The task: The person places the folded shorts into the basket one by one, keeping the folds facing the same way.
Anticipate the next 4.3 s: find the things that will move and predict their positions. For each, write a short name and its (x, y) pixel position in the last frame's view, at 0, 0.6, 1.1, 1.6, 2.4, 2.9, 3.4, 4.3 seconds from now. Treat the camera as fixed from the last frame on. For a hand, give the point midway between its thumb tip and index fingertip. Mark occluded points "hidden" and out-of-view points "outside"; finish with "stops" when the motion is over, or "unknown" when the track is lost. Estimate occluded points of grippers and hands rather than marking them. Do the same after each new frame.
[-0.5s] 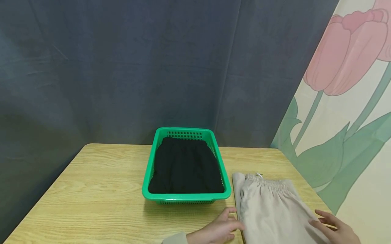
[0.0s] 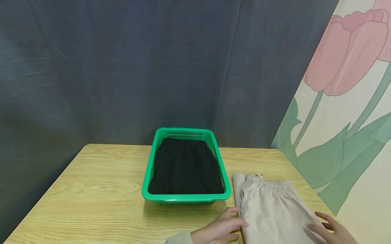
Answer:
folded beige shorts: (279, 215) (279, 215) (279, 214) (280, 214) (280, 214) (281, 214) (283, 211) (291, 206)
left hand: (250, 218) (252, 214) (257, 209) (259, 208) (266, 211) (263, 210) (264, 205) (273, 198)
right hand: (316, 218) (310, 215) (306, 213) unknown

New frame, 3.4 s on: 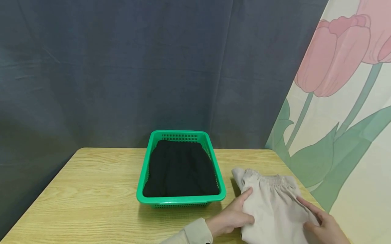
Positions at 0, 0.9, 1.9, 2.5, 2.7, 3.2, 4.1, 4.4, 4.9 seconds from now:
folded beige shorts: (277, 210) (284, 204) (275, 198) (264, 192) (261, 189) (250, 184) (226, 179) (215, 173) (202, 165)
left hand: (259, 204) (267, 197) (254, 184) (241, 179) (238, 176) (226, 171) (198, 166) (188, 162) (176, 155)
right hand: (303, 210) (316, 201) (311, 192) (300, 185) (297, 182) (287, 178) (259, 167) (248, 161) (234, 153)

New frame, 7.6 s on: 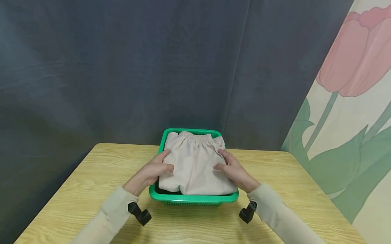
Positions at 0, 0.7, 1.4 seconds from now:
left hand: (175, 160) (186, 173) (187, 174)
right hand: (220, 158) (213, 169) (208, 174)

